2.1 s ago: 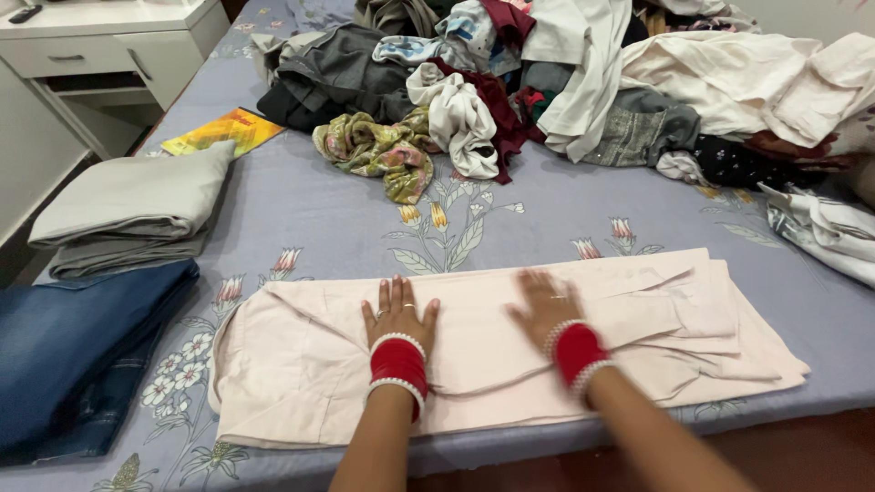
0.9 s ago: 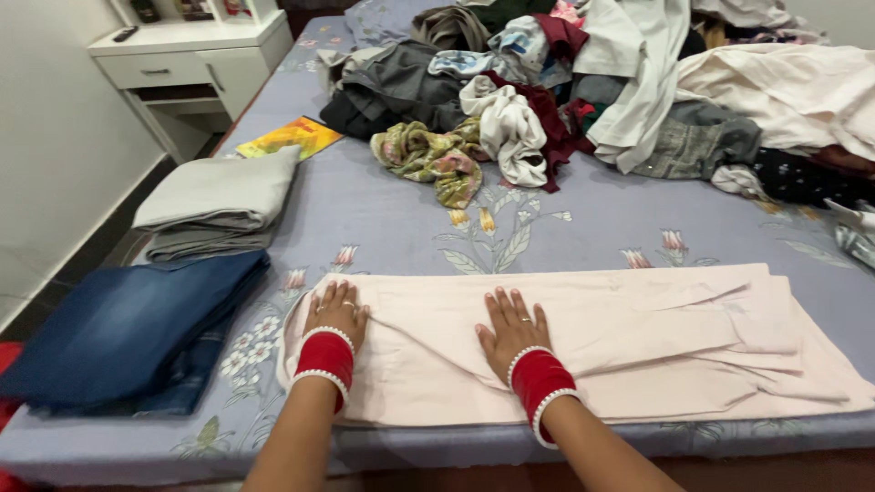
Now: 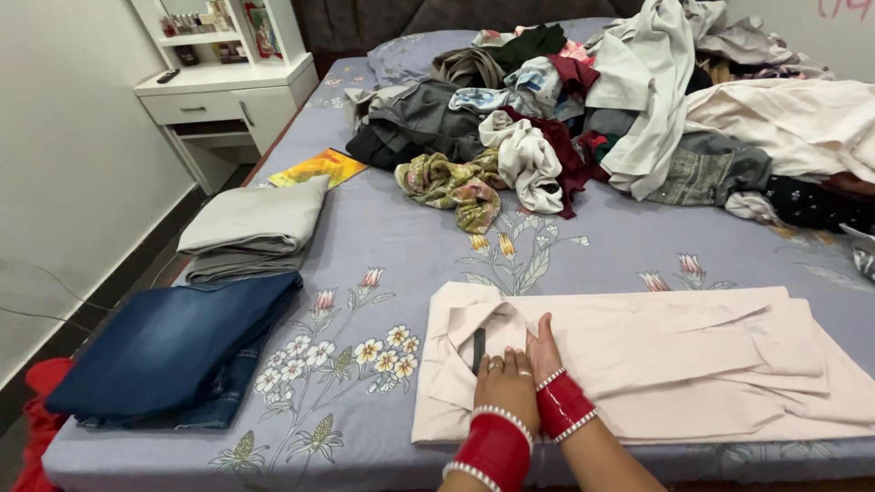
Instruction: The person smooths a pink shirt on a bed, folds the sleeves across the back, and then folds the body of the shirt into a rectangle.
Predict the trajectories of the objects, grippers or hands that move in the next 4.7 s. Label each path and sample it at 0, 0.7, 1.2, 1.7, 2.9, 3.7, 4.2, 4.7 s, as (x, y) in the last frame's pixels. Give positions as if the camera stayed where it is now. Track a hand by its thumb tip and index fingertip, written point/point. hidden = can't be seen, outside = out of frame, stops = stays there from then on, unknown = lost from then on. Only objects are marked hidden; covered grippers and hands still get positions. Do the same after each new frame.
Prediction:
pale pink collared shirt: (629, 364) (631, 370) (627, 373) (591, 374) (575, 368) stops
left hand: (525, 387)/(514, 344) (552, 484)/(560, 431) (420, 332)/(413, 318) (335, 347)/(319, 330) (408, 318)/(382, 295) (557, 333)/(522, 304) (556, 333)/(521, 303) (586, 355)/(552, 310)
right hand: (551, 310)/(504, 317) (569, 318)/(504, 316) (569, 321)/(511, 313) (555, 318)/(507, 315) (618, 314)/(633, 289) (725, 323)/(748, 303) (723, 339)/(732, 308) (772, 405)/(768, 362)

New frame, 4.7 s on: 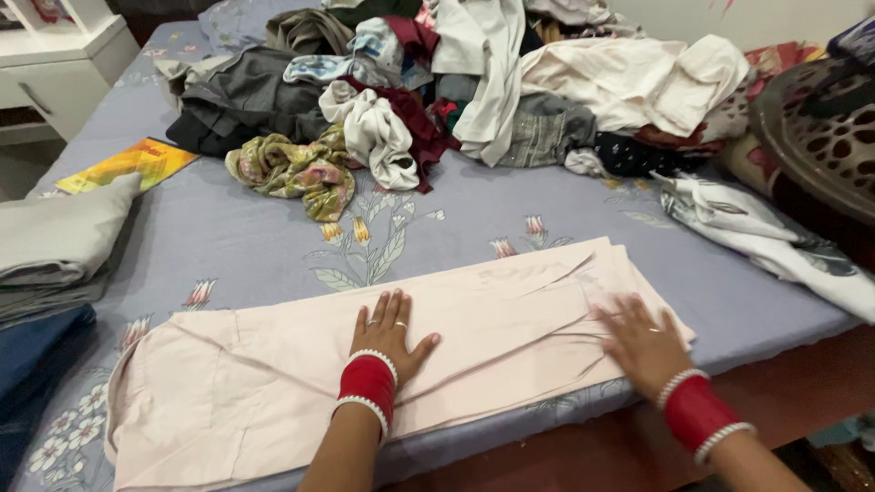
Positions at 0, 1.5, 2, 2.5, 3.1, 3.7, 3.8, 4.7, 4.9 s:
pale pink collared shirt: (417, 366) (376, 361) (363, 375) (366, 380) (377, 366) (361, 365) (361, 362) (334, 378) (334, 378)
left hand: (438, 335)/(404, 293) (353, 300)/(379, 276) (328, 329)/(330, 314) (394, 349)/(381, 338) (374, 306)/(353, 308) (352, 346)/(344, 347) (338, 343)/(327, 343) (381, 331)/(346, 308) (378, 329)/(338, 307)
right hand: (603, 343)/(598, 304) (452, 339)/(450, 296) (446, 340)/(442, 305) (456, 345)/(442, 313) (400, 349)/(406, 333) (404, 333)/(408, 322) (402, 332)/(405, 316) (425, 309)/(433, 278) (452, 288)/(463, 263)

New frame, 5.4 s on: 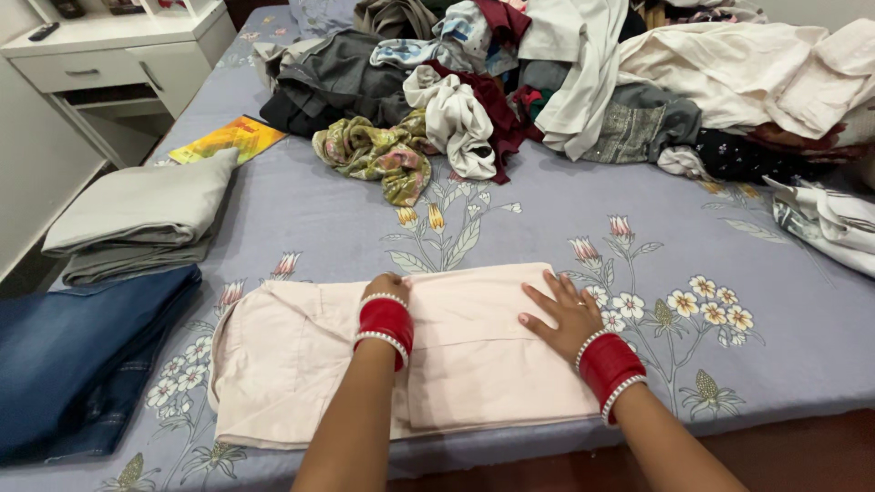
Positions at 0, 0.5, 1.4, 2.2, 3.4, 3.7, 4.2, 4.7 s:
pale pink collared shirt: (421, 353) (413, 351) (426, 345) (354, 351) (340, 368) stops
left hand: (410, 280)/(401, 276) (508, 316)/(481, 284) (440, 337)/(424, 312) (434, 433)/(434, 403) (324, 323)/(310, 288) (325, 325)/(313, 292) (326, 322)/(309, 292) (343, 344)/(313, 311)
right hand: (522, 318)/(526, 286) (524, 311)/(530, 280) (549, 253)/(546, 253) (259, 361)/(286, 318) (328, 344)/(342, 308) (343, 317)/(357, 285) (402, 318)/(431, 283) (373, 368)/(406, 314)

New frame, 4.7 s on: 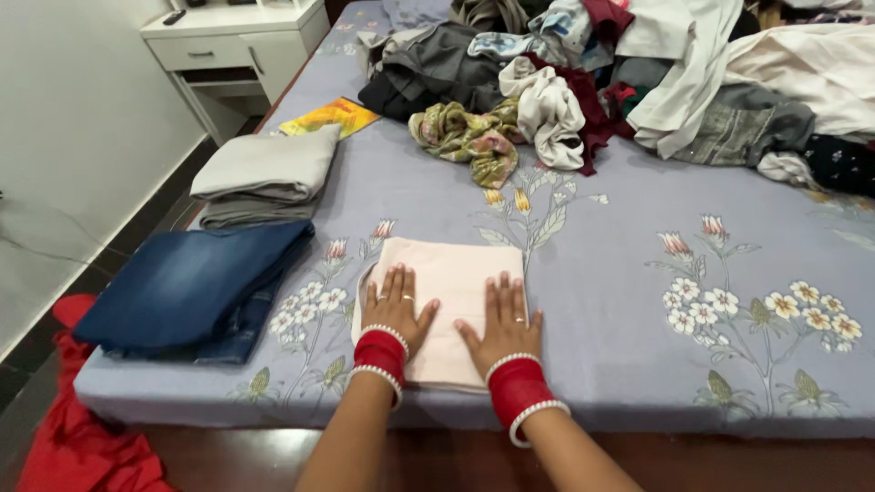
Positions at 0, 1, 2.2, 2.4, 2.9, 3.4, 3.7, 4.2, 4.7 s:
pale pink collared shirt: (446, 312) (497, 276) (503, 301) (503, 301) (504, 318) (499, 315) (501, 311) (498, 304) (498, 304)
left hand: (434, 300)/(407, 268) (407, 248)/(431, 249) (507, 308)/(479, 275) (500, 292)/(481, 282) (505, 231)/(513, 220) (491, 232)/(492, 227) (481, 225)/(478, 215) (459, 279)/(432, 262) (452, 276)/(419, 258)
right hand: (460, 324)/(494, 281) (528, 321)/(499, 315) (517, 262)/(534, 237) (516, 267)/(532, 242) (524, 267)/(534, 241) (525, 266)/(535, 236) (525, 269)/(535, 242) (521, 261)/(531, 240) (556, 272)/(574, 251)

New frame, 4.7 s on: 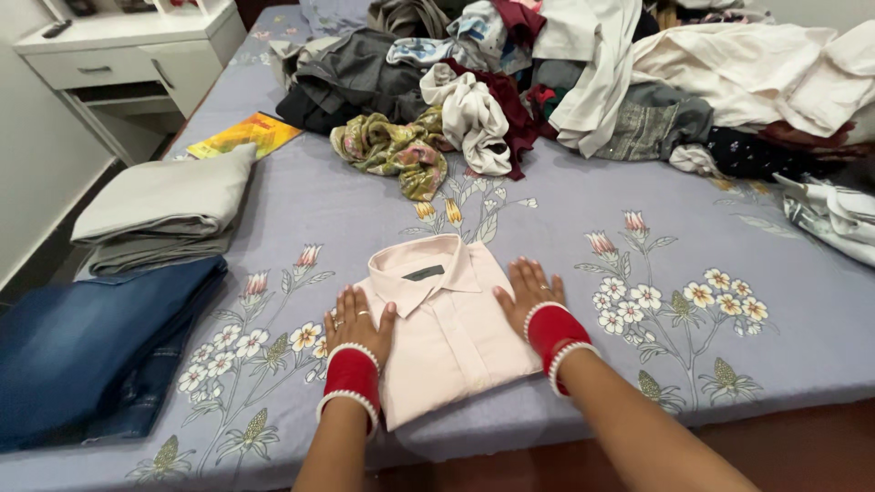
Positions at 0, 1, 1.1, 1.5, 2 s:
pale pink collared shirt: (443, 328) (434, 327) (442, 325) (392, 285) (84, 283)
left hand: (390, 304)/(355, 287) (379, 322)/(356, 338) (379, 319)/(363, 334) (350, 282)/(338, 286) (11, 279)/outside
right hand: (497, 287)/(513, 262) (498, 312)/(510, 296) (503, 308)/(508, 304) (442, 271)/(433, 248) (155, 286)/(157, 262)

